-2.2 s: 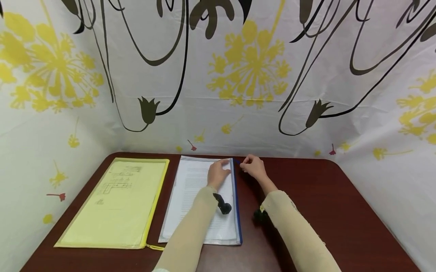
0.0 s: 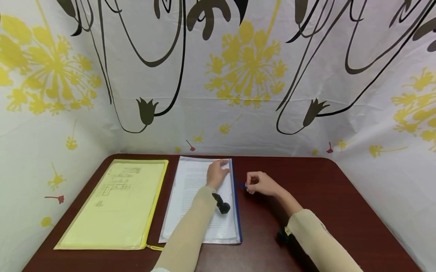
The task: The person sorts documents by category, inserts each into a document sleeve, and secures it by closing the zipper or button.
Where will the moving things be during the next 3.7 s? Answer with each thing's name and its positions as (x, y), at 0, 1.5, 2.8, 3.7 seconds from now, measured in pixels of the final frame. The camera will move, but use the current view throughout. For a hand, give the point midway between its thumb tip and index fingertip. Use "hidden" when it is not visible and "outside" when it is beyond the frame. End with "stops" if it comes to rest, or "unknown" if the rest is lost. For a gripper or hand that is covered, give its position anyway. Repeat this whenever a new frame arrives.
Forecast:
right hand: (251, 187) (257, 217) (264, 244) unknown

